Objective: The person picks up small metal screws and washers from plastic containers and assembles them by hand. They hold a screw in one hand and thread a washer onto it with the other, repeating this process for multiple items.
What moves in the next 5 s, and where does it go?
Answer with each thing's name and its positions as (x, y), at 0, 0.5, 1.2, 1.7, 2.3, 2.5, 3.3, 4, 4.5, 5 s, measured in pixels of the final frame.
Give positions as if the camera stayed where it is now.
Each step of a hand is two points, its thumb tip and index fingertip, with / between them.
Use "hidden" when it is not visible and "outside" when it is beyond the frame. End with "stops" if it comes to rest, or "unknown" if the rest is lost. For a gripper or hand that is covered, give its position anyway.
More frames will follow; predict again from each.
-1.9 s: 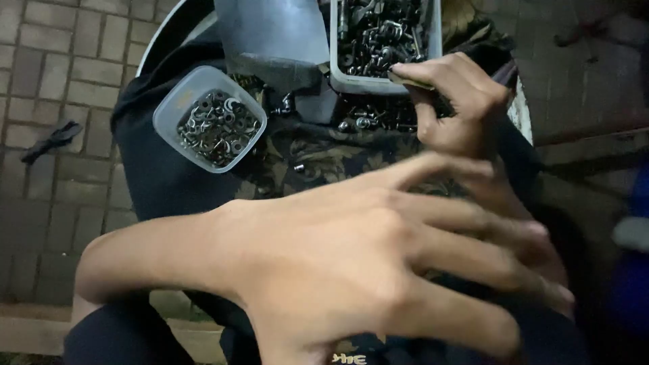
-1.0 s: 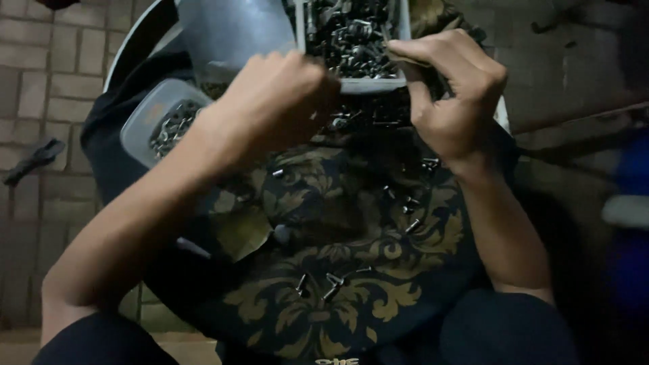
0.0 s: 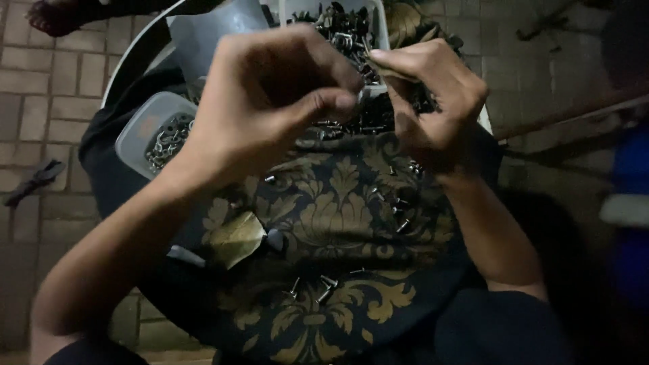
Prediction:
folded piece of sandpaper: (401, 77) (392, 118) (346, 165) (344, 166) (352, 129) (351, 130) (351, 165) (350, 163) (347, 158) (349, 175)
wide-head metal screw: (360, 96) (335, 109) (337, 124) (336, 126) (337, 122) (337, 123) (336, 124) (340, 126) (340, 123) (334, 130)
left hand: (353, 106)/(351, 89) (331, 117)/(329, 108) (331, 123)/(334, 120) (331, 122)/(336, 124) (331, 120)/(337, 125) (330, 123)/(333, 130) (331, 123)/(335, 131) (334, 127)/(333, 136) (335, 126)/(336, 141) (328, 117)/(321, 139)
right hand: (395, 108)/(376, 56) (384, 155)/(373, 91) (322, 180)/(331, 155) (322, 174)/(328, 154) (353, 178)/(347, 121) (363, 182)/(347, 126) (332, 171)/(337, 151) (332, 164)/(335, 153) (328, 176)/(334, 149) (325, 176)/(322, 164)

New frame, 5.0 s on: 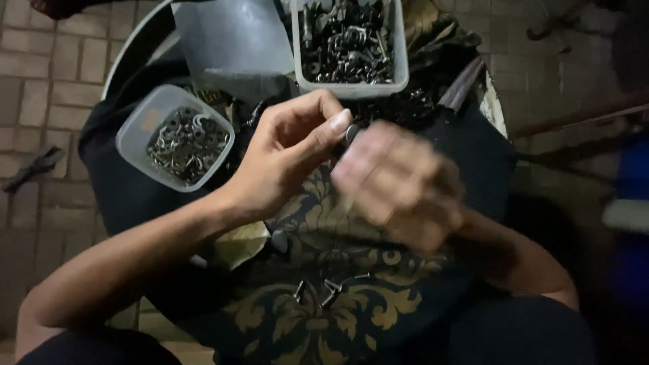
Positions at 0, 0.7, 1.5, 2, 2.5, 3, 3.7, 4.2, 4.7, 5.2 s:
folded piece of sandpaper: (361, 180) (424, 93) (376, 103) (375, 121) (373, 146) (376, 115) (403, 77) (376, 121) (382, 132) (387, 157)
wide-head metal screw: (351, 135) (347, 126) (359, 110) (356, 123) (348, 123) (351, 120) (348, 115) (346, 108) (354, 118) (358, 117)
left hand: (346, 121)/(336, 144) (343, 121)/(345, 140) (354, 125)/(347, 113) (351, 130)/(346, 120) (340, 123)/(350, 123) (348, 128)/(357, 125) (341, 115)/(340, 112) (343, 110)/(339, 104) (354, 132)/(348, 108) (353, 129)/(352, 116)
right hand: (335, 180)/(333, 168) (418, 85)/(412, 54) (396, 117)/(374, 102) (379, 171)/(366, 115) (358, 178)/(343, 156) (369, 199)/(354, 140) (408, 89)/(399, 36) (368, 130)/(371, 110) (371, 143)/(365, 112) (363, 152)/(364, 122)

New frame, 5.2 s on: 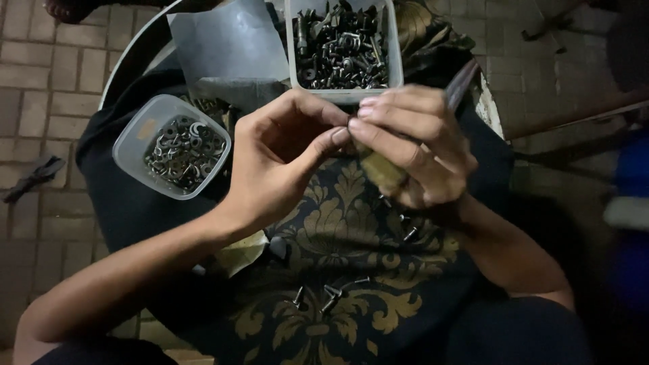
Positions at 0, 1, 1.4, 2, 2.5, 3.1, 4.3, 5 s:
folded piece of sandpaper: (381, 162) (388, 139) (382, 130) (392, 119) (385, 126) (394, 148) (382, 140) (386, 152)
wide-head metal screw: (351, 124) (357, 142) (353, 135) (351, 139) (350, 139) (353, 149) (347, 149) (349, 155)
left hand: (346, 135)/(345, 123) (348, 147)/(347, 134) (346, 140)/(346, 131) (345, 144)/(356, 146) (344, 141)/(356, 146) (347, 147)/(349, 151) (344, 152)/(354, 156) (341, 148)/(347, 165)
right hand: (357, 158)/(358, 129) (390, 185)/(385, 119) (347, 167)/(347, 164) (365, 146)/(362, 142) (347, 165)/(351, 161) (352, 165)/(349, 157) (363, 161)/(359, 153) (362, 160)/(367, 161)

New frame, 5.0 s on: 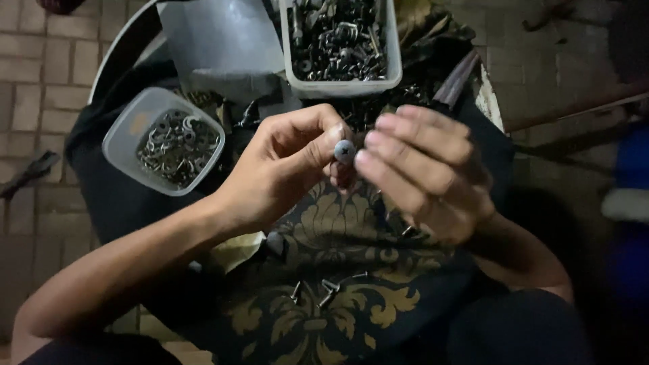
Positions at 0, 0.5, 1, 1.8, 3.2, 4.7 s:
folded piece of sandpaper: (383, 147) (375, 154) (373, 146) stops
left hand: (337, 144)/(343, 161) (343, 140)/(340, 158) (337, 147)/(340, 158) (338, 135)/(337, 155) (330, 131)/(330, 156) (335, 132)/(326, 157)
right hand: (359, 155)/(363, 157) (339, 179)/(336, 181) (348, 181)/(343, 183) (336, 187)/(331, 184) (337, 183)/(330, 183) (339, 174)/(336, 174)

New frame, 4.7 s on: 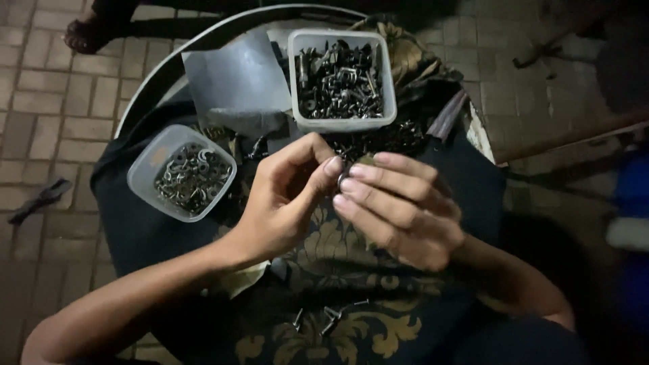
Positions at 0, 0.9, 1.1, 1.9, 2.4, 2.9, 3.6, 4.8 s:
right hand: (340, 201)/(338, 201) (349, 202)/(346, 193) (347, 186)/(351, 183) (339, 211)/(331, 208) (340, 214)/(340, 209) (345, 213)/(344, 202) (347, 216)/(332, 212) (342, 213)/(334, 206)

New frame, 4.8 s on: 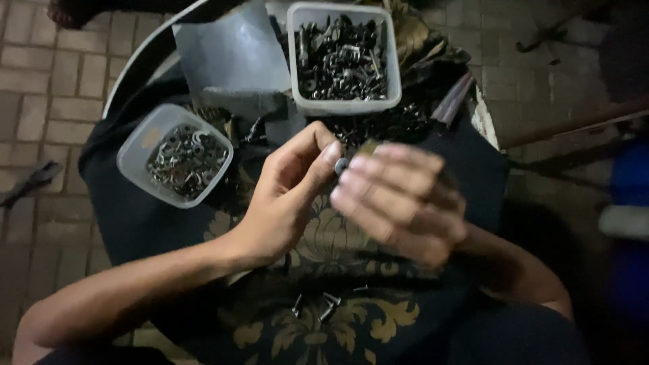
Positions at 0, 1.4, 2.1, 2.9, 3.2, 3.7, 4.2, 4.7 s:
folded piece of sandpaper: (370, 159) (377, 148) (378, 144) (373, 153) (368, 158) (367, 161) (369, 157) (373, 156)
right hand: (344, 203)/(336, 196) (340, 189)/(341, 182) (352, 170)/(345, 169) (337, 192)/(334, 181) (330, 194)/(330, 193) (325, 197)/(327, 194) (337, 208)/(326, 192) (355, 212)/(329, 187)

